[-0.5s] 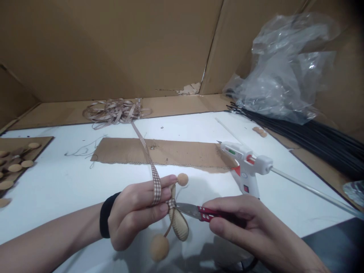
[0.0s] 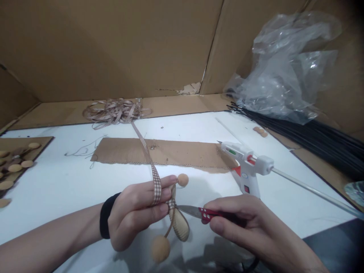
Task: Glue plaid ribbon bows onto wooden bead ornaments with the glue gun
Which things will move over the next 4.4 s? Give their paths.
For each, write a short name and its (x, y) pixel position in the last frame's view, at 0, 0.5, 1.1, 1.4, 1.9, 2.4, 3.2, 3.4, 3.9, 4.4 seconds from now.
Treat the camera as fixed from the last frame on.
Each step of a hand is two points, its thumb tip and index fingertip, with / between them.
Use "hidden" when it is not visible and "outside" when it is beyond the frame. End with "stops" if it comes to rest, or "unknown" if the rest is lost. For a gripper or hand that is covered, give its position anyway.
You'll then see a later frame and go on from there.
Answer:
red thread snips: (206, 215) (203, 166) (200, 169) (197, 171) (214, 178) stops
white hot glue gun: (247, 161) (247, 161) (247, 161) (247, 161) (247, 161) (247, 161) (250, 160) (252, 160) (258, 158) (258, 158)
beige bow ornament with wooden beads: (176, 218) (167, 184) (177, 190) (177, 189) (197, 185) (195, 187) (196, 190) (195, 188) (197, 193) (214, 156)
brown plaid ribbon: (156, 184) (149, 162) (159, 169) (159, 169) (177, 164) (182, 162) (195, 166) (195, 165) (155, 155) (203, 186)
left hand: (146, 209)/(163, 195) (159, 184)/(165, 177) (154, 193)/(170, 187) (157, 190)/(173, 185) (185, 186)/(188, 190) (182, 184)/(192, 168) (186, 194)/(188, 195) (185, 191)/(188, 191) (184, 183)/(202, 181) (195, 194)/(190, 188)
right hand: (203, 222)/(203, 234) (209, 170)/(208, 170) (199, 186)/(180, 172) (200, 185)/(195, 192) (194, 194)/(191, 185) (235, 207)/(233, 201) (237, 175)/(239, 168) (245, 180)/(255, 175) (197, 182)/(192, 147) (224, 154)/(234, 144)

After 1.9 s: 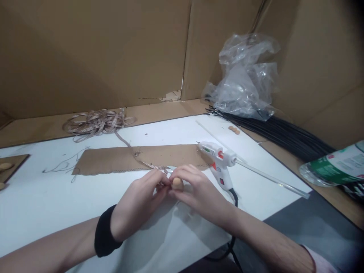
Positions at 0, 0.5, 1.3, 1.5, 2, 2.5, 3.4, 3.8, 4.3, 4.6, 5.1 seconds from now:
beige bow ornament with wooden beads: (175, 184) (175, 187) (176, 189) (175, 187) (171, 190) (181, 156) (178, 182) (180, 178) (182, 170) (183, 168) (183, 167)
brown plaid ribbon: (156, 167) (163, 165) (174, 167) (174, 167) (131, 160) (179, 184) (123, 144) (125, 145) (179, 162) (163, 171) (163, 171)
left hand: (164, 187)/(167, 190) (164, 186)/(172, 169) (166, 193)/(170, 195) (165, 191)/(170, 192) (161, 183)/(173, 179) (176, 193)/(171, 188) (180, 168)/(187, 158) (179, 167)/(186, 149) (180, 168)/(177, 169) (172, 152)/(171, 162) (158, 145)/(160, 141)
right hand: (172, 192)/(169, 185) (204, 198)/(203, 192) (211, 171)/(214, 165) (218, 174)/(226, 169) (170, 180)/(165, 150) (188, 153)/(197, 144) (179, 183)/(178, 179) (179, 177)/(179, 168) (180, 169)/(184, 174) (185, 164)/(187, 170) (185, 165)/(186, 174)

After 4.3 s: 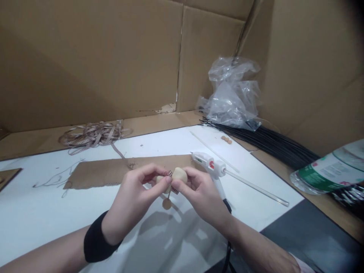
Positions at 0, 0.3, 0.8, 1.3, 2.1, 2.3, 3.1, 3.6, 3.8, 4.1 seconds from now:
white hot glue gun: (210, 165) (210, 165) (210, 165) (210, 165) (210, 165) (210, 165) (222, 166) (215, 201) stops
beige bow ornament with wooden beads: (172, 181) (174, 179) (174, 178) (176, 182) (175, 185) (174, 184) (169, 175) stops
brown plaid ribbon: (169, 174) (155, 183) (154, 183) (155, 181) (179, 190) (178, 188) (167, 183) stops
left hand: (170, 179)/(168, 181) (163, 163)/(162, 174) (150, 157)/(153, 153) (172, 175)/(172, 179) (171, 184)/(173, 184) (171, 182)/(170, 184) (165, 171)/(164, 173) stops
right hand: (170, 180)/(175, 185) (176, 175)/(178, 182) (176, 176)/(177, 185) (176, 175)/(175, 184) (175, 171)/(173, 190) (174, 172)/(171, 183) (212, 175)/(209, 176) (202, 215)/(196, 206) (203, 216)/(196, 207) (203, 216)/(197, 209)

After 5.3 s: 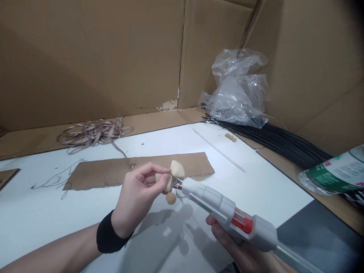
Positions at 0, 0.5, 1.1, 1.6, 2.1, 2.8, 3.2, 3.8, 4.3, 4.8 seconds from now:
white hot glue gun: hidden (226, 213) (227, 214) (226, 212) (209, 163) (213, 165) stops
beige bow ornament with wooden beads: (172, 177) (172, 176) (172, 176) (171, 174) (171, 177) (176, 191) (180, 193) (182, 191) (180, 185) (181, 185)
brown plaid ribbon: (123, 153) (124, 154) (123, 154) (124, 153) (120, 151) (121, 156) (125, 162) (171, 181) (179, 178) (127, 157)
left hand: (169, 175)/(169, 176) (169, 174)/(169, 174) (169, 176)/(169, 175) (167, 172)/(167, 172) (166, 173)/(166, 172) (171, 184)/(171, 184) (172, 192)/(175, 188) (170, 197)/(178, 191) (166, 174)/(172, 175) (178, 186)/(175, 194)

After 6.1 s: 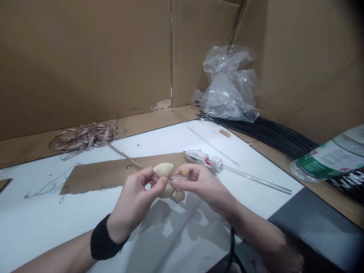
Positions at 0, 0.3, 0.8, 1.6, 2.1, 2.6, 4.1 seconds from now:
beige bow ornament with wooden beads: (168, 179) (169, 181) (168, 181) (168, 181) (166, 187) (169, 188) (169, 189)
brown plaid ribbon: (180, 177) (188, 179) (185, 176) (182, 177) (181, 180) (181, 181) (170, 177)
left hand: (168, 178)/(163, 187) (167, 180)/(166, 185) (168, 179)/(169, 179) (170, 179)/(168, 184) (170, 180)/(169, 161) (169, 182)/(171, 183) (169, 189)/(166, 193)
right hand: (171, 183)/(172, 181) (171, 182)/(173, 182) (172, 178)/(169, 178) (170, 181)/(176, 175) (167, 193)/(174, 181) (170, 191)/(175, 181) (174, 187)/(175, 173)

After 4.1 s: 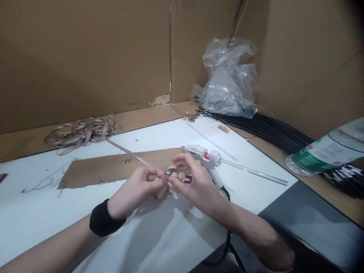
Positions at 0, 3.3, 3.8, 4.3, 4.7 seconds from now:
white hot glue gun: (204, 156) hidden (218, 207) (232, 206) (219, 157)
beige bow ornament with wooden beads: (168, 183) (164, 171) (164, 171) (159, 165) (160, 167)
brown plaid ribbon: (169, 171) (156, 161) (155, 161) (151, 156) (153, 158)
left hand: (168, 182)/(166, 186) (163, 170)/(158, 174) (162, 169)/(158, 174) (157, 164)/(155, 169) (159, 164)/(156, 168)

